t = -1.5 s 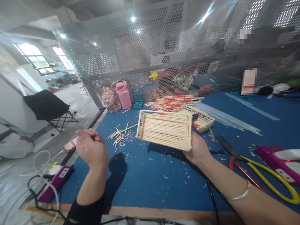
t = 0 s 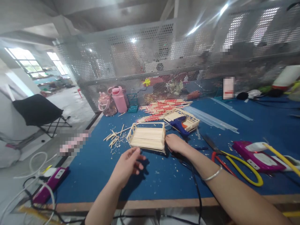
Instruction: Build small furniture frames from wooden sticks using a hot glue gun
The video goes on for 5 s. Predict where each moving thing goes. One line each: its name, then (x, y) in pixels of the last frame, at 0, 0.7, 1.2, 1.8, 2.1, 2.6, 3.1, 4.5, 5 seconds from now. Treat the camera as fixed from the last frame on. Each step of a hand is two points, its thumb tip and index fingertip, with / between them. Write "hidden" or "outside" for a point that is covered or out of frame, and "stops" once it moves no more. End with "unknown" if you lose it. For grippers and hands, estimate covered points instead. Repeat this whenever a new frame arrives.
wooden stick bed frame: (148, 137) (150, 142) (150, 142) (149, 143) (147, 146) (149, 150) (151, 154) (154, 143) (149, 139)
left hand: (141, 149)/(142, 152) (144, 164)/(142, 162) (132, 150)/(132, 155) (131, 126)/(137, 131) (121, 125)/(123, 129) (140, 156)/(136, 152) (128, 125)/(129, 127) (144, 133)/(143, 137) (127, 123)/(133, 130)
right hand: (164, 138)/(166, 150) (197, 164)/(214, 171) (192, 160)/(192, 166) (165, 136)/(159, 133) (167, 141)/(162, 140) (164, 135)/(160, 149) (174, 128)/(177, 138) (165, 135)/(165, 129) (165, 136)/(167, 125)

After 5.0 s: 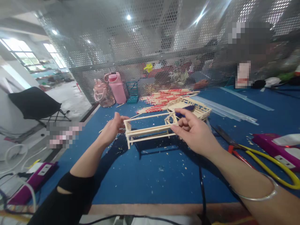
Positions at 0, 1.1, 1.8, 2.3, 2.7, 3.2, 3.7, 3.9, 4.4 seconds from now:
wooden stick bed frame: (150, 129) (149, 129) (158, 152) (149, 123) (150, 130) (145, 139) (150, 140) (151, 140) (150, 138)
left hand: (123, 110)/(131, 120) (126, 119)/(130, 121) (145, 129)/(144, 133) (138, 123)/(136, 121) (147, 151)/(145, 158) (108, 110)/(120, 114) (130, 119)/(133, 121) (132, 121)/(133, 123) unknown
right hand: (170, 125)/(171, 112) (168, 134)/(166, 124) (170, 122)/(179, 113) (178, 110)/(172, 114) (170, 120)/(168, 119) (169, 123)/(168, 125) (169, 121)/(166, 122) (167, 121)/(167, 123) (166, 120)/(168, 129)

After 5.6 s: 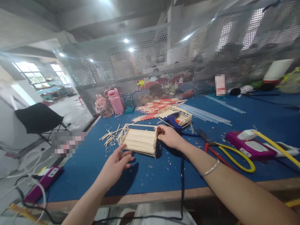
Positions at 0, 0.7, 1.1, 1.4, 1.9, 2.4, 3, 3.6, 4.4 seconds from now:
wooden stick bed frame: (139, 140) (139, 136) (142, 135) (143, 136) (142, 140) (148, 149) (149, 150) (152, 145) (146, 133)
left hand: (134, 154)/(127, 145) (129, 123)/(128, 124) (147, 152)/(141, 145) (138, 150)/(135, 144) (128, 132)/(128, 138) (122, 120)/(118, 120) (134, 131)/(127, 124) (115, 125)/(133, 122) (115, 123)/(126, 122)
right hand: (158, 138)/(154, 133) (154, 152)/(145, 148) (152, 145)/(148, 144) (156, 137)/(154, 137) (150, 138)/(152, 140) (149, 137)/(155, 138) (150, 139)/(155, 142) (156, 135)/(155, 140) (153, 132)/(154, 134)

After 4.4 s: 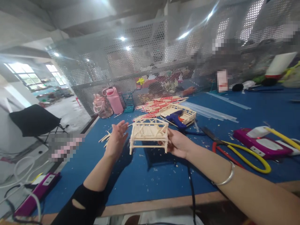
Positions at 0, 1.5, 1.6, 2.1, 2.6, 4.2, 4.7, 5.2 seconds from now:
wooden stick bed frame: (150, 134) (149, 137) (149, 134) (149, 132) (149, 132) (163, 140) (150, 129) (145, 144)
left hand: (116, 124)/(127, 122) (156, 143)/(158, 115) (149, 139)/(146, 112) (137, 141)/(135, 135) (137, 143)/(136, 138) (146, 147)/(135, 141) (120, 149)/(112, 134) (135, 140)/(135, 141)

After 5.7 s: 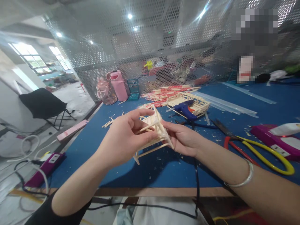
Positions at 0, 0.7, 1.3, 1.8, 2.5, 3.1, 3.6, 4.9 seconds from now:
wooden stick bed frame: (152, 133) (146, 126) (148, 125) (145, 121) (147, 121) (147, 122) (149, 123) (142, 119)
left hand: (160, 134)/(156, 115) (148, 136)/(148, 117) (139, 140)/(137, 131) (147, 135)/(126, 115) (139, 132)/(128, 111) (136, 130)/(128, 114) (120, 122)/(116, 116) (121, 127)/(118, 129)
right hand: (157, 122)/(154, 126) (166, 124)/(165, 116) (169, 121)/(168, 113) (169, 120)/(168, 113) (165, 125)/(166, 117) (177, 116)/(173, 107) (203, 106)/(207, 114) (151, 125)/(149, 119)

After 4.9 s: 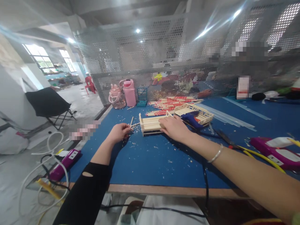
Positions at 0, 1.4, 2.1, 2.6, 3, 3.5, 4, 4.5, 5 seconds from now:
wooden stick bed frame: (155, 124) (159, 122) (165, 122) stops
short wooden stick: hidden (162, 129) (163, 128) (154, 128) (153, 127) (153, 126) (157, 126) stops
left hand: (134, 129)/(131, 131) (141, 118)/(140, 115) (147, 130)/(139, 115) (150, 128)/(150, 120) (152, 129)/(151, 122) (156, 127)/(150, 127) (154, 126)/(149, 128) (153, 126)/(149, 128) (152, 128)/(151, 127)
right hand: (162, 130)/(160, 124) (161, 132)/(163, 132) (161, 130)/(163, 129) (157, 129)/(159, 128) (156, 127)/(155, 127) (155, 126)/(154, 126) (155, 128)/(156, 125) (158, 125)/(159, 125) (158, 125)/(159, 126)

